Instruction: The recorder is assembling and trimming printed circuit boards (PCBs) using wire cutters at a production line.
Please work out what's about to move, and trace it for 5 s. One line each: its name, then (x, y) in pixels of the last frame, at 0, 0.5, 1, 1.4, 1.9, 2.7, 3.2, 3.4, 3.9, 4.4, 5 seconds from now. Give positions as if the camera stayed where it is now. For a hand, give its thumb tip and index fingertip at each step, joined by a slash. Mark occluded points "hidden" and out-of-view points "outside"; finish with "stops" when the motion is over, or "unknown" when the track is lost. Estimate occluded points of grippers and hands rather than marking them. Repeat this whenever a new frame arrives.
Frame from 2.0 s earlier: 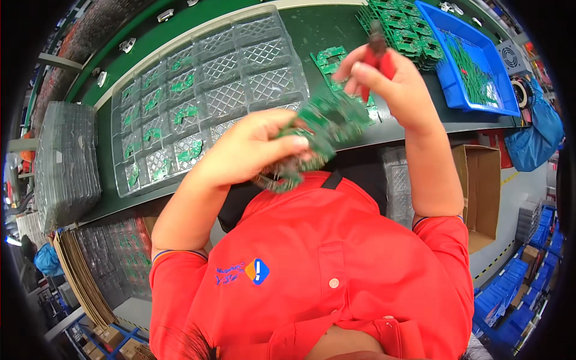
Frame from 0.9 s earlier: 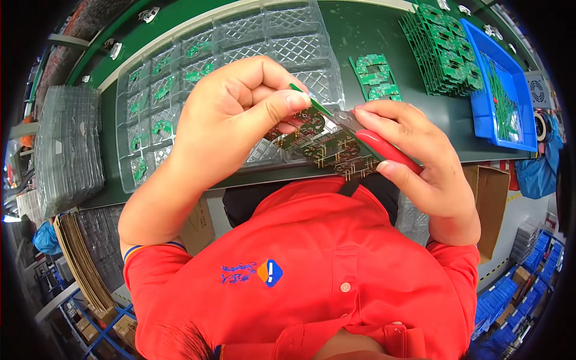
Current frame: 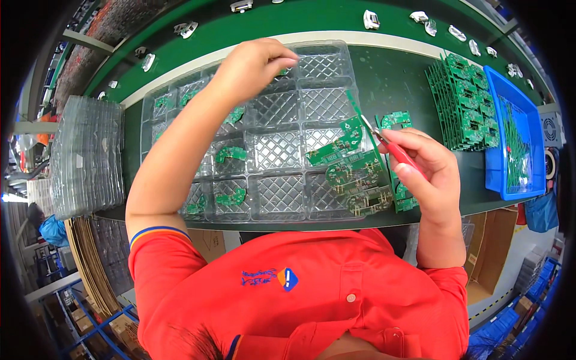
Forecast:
red-handled wire cutters: (393, 149) (418, 158) (406, 143) (418, 142) (411, 140) (387, 168) (360, 186) (364, 189) (516, 207) (509, 220) (478, 213)
green circuit board panel: (360, 171) (381, 188) (371, 145) (385, 157) (383, 124) (345, 164) (323, 189) (321, 185) (530, 163) hidden hidden
green circuit board panel: (399, 153) (399, 153) (399, 153) (399, 153) (399, 153) (399, 153) (399, 153) (399, 153) (399, 153) (410, 180) (431, 157)
small curved green circuit board: (283, 72) (268, 76) stops
small curved green circuit board: hidden hidden hidden (321, 59) (320, 63) (318, 70) stops
small curved green circuit board: hidden hidden hidden hidden (360, 132) (335, 116) (323, 109) stops
small curved green circuit board: hidden hidden hidden hidden hidden hidden hidden (311, 200) (272, 190) stops
left hand: (293, 65)/(294, 60) (281, 89)/(276, 89) (358, 117)/(355, 119) (322, 54)/(324, 50) (378, 111)/(362, 115) (335, 139)/(338, 138) (291, 144)/(291, 138) (329, 185)/(320, 190) (295, 163)/(295, 152) (386, 177)/(430, 159) (431, 160)/(422, 133)
right hand: (399, 167)/(387, 132) (410, 177)/(416, 137) (408, 166)/(401, 125) (435, 153)/(409, 133) (413, 151)/(424, 123) (393, 188)/(381, 152) (365, 203)/(354, 172) (360, 203)/(362, 170) (511, 204)/(522, 195) (504, 223)/(514, 216) (475, 226)/(482, 205)

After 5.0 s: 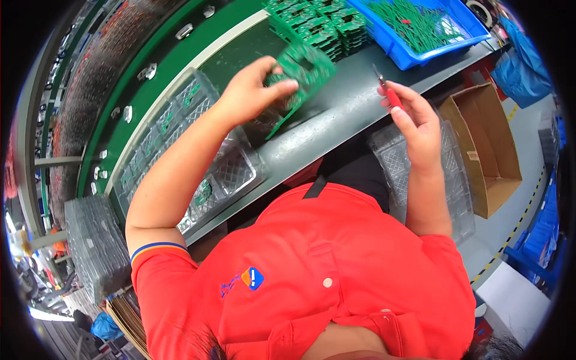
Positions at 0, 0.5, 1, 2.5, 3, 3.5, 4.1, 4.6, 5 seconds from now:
red-handled wire cutters: (390, 94) (294, 146) (279, 165) (303, 144) (438, 53) (408, 68) (284, 188) (277, 154) (274, 85)
green circuit board panel: (295, 85) (237, 171) (233, 193) (208, 127) (198, 142) (269, 190) (245, 206) (240, 191) (254, 130)
small curved green circuit board: (206, 116) (206, 116) (206, 116) (206, 116) (206, 116) (206, 116) (206, 116) (206, 116) (197, 105)
small curved green circuit board: hidden hidden hidden hidden hidden hidden hidden (223, 157) (210, 118)
left hand: (291, 88)/(276, 75) (221, 166)/(244, 146) (227, 190)/(247, 169) (233, 156)/(243, 131) (224, 178)/(222, 155) (243, 201)/(240, 193) (247, 196)/(235, 175) (210, 163)/(218, 155) (196, 98)/(198, 94)
right hand: (396, 109)/(390, 84) (315, 155)/(292, 134) (289, 181)/(272, 150) (307, 153)/(293, 131) (435, 57)/(442, 46) (408, 81)/(401, 53) (295, 200)/(274, 175) (283, 162)/(268, 147) (279, 84)/(270, 77)

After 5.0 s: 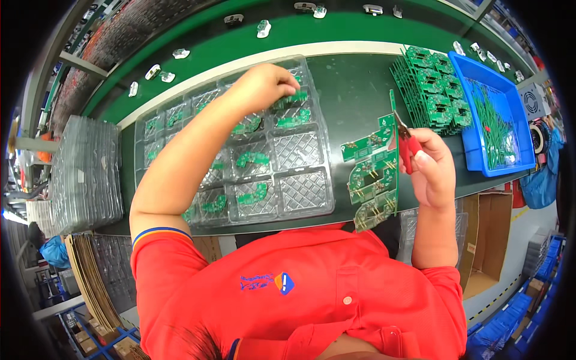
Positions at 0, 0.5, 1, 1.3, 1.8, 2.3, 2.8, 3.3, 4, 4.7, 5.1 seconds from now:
red-handled wire cutters: (408, 146) (406, 141) (387, 184) (415, 173) (400, 142) (402, 145) (407, 149) (405, 148) (405, 149) (409, 144) (402, 145)
green circuit board panel: (373, 175) (367, 166) (362, 194) (378, 191) (372, 171) (375, 169) (376, 169) (377, 168) (377, 163) (376, 157) (376, 162)
small curved green circuit board: (292, 98) (299, 112) stops
small curved green circuit board: (294, 118) (308, 140) (307, 142) (306, 144) (305, 147) (311, 137) (300, 134) (288, 131) stops
small curved green circuit board: hidden hidden (342, 187) (307, 182) (318, 182) stops
left hand: (293, 90)/(294, 85) (305, 136)/(306, 130) (351, 165)/(338, 167) (315, 170)/(306, 171) (345, 222)/(354, 209) (304, 144)/(306, 129) (311, 132)/(316, 119) (322, 189)/(333, 150) (360, 243)/(390, 216) (370, 224)/(386, 197) (376, 221)/(387, 199)
right hand: (418, 153)/(402, 133) (415, 156)/(404, 131) (388, 191)/(392, 168) (411, 182)/(413, 160) (396, 145)/(399, 133) (401, 148)/(408, 133) (402, 150)/(413, 137) (402, 150)/(411, 135) (402, 151)/(410, 137) (406, 149)/(414, 134) (403, 151)/(408, 135)

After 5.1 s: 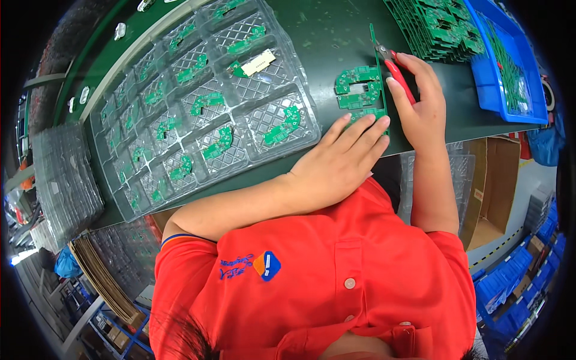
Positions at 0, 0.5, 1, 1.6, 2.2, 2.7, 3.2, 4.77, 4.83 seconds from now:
red-handled wire cutters: (395, 71) (405, 69) (413, 75) (428, 93) (443, 109) (479, 189) (425, 195) (461, 285) (459, 299)
green circuit board panel: (361, 93) (364, 93) (364, 98) (357, 110) stops
clear plastic compartment tray: (455, 184) (455, 184) (455, 184) (455, 184) (455, 184) (455, 184) (429, 195) (519, 236) (549, 219)
clear plastic compartment tray: (193, 103) (193, 103) (193, 103) (193, 103) (193, 103) (193, 103) (193, 103) (168, 125) (166, 128)
left hand: (367, 169)/(380, 140) (365, 172)/(379, 143) (367, 168)/(379, 146) (363, 201)/(387, 183) (254, 64)/(244, 59) (232, 69)/(242, 54) (235, 61)/(258, 42) (101, 125)/(97, 110) (100, 123)/(98, 108)
right hand: (396, 79)/(402, 57) (404, 80)/(409, 56) (417, 91)/(422, 67) (430, 101)/(436, 80) (441, 117)/(451, 98) (473, 181)/(486, 180) (411, 197)/(428, 192) (441, 270)/(469, 277) (439, 278)/(477, 282)

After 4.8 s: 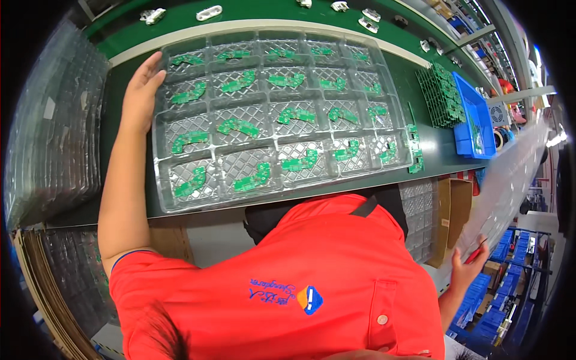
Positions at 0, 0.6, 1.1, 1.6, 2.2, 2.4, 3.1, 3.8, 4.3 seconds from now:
red-handled wire cutters: (473, 255) (339, 149) (389, 126) (411, 137) (436, 153) (446, 158) (443, 163) (433, 165) (385, 151)
green circuit board panel: (415, 149) (415, 149) (415, 149) (415, 149) (415, 149) (415, 149) (407, 141) (400, 156) (360, 186)
clear plastic compartment tray: (506, 187) (285, 97) (276, 110) (281, 113) (282, 104) stops
clear plastic compartment tray: (284, 115) (269, 107) (269, 107) (290, 114) (296, 105) (296, 105) (296, 105) hidden hidden
left hand: (163, 69)/(162, 53) (148, 56)/(161, 49) (168, 82)/(159, 59) (161, 83)/(156, 59) (399, 150)/(406, 115) (422, 144)/(424, 131) (419, 129)/(413, 116) (410, 137)/(404, 132) (331, 128)/(347, 122)
right hand: (456, 251)/(479, 240) (344, 182)/(339, 138) (374, 152)/(383, 104) (405, 138)/(413, 120) (428, 155)/(435, 143) (445, 162)/(439, 148) (451, 174)/(433, 151) (437, 181)/(427, 148) (404, 165)/(364, 142)

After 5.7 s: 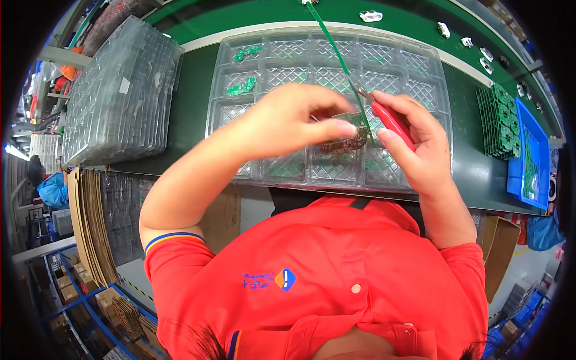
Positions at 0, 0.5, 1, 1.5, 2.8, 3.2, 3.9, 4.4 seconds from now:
red-handled wire cutters: (385, 115) (380, 153) (374, 166) (390, 178) (531, 196) (530, 192) (491, 182) (495, 179)
green circuit board panel: (347, 131) (333, 142) (335, 159) (338, 162) hidden hidden hidden hidden
green circuit board panel: hidden hidden hidden hidden (504, 119) (504, 119) (499, 117) (499, 100)
small curved green circuit board: (241, 87) (244, 89) (246, 91) (252, 92) hidden hidden hidden hidden
left hand: (338, 120)/(340, 111) (313, 111)/(323, 104) (233, 99)/(242, 93) (299, 128)/(304, 124) (250, 130)/(254, 115) (456, 107)/(450, 105) (490, 103)/(483, 102) (485, 56)/(485, 59)
right hand: (383, 137)/(376, 99) (400, 161)/(368, 143) (396, 172)/(365, 161) (393, 194)/(381, 162) (526, 196)/(536, 189) (525, 196)/(534, 191) (488, 192)/(492, 173) (494, 190)/(496, 170)

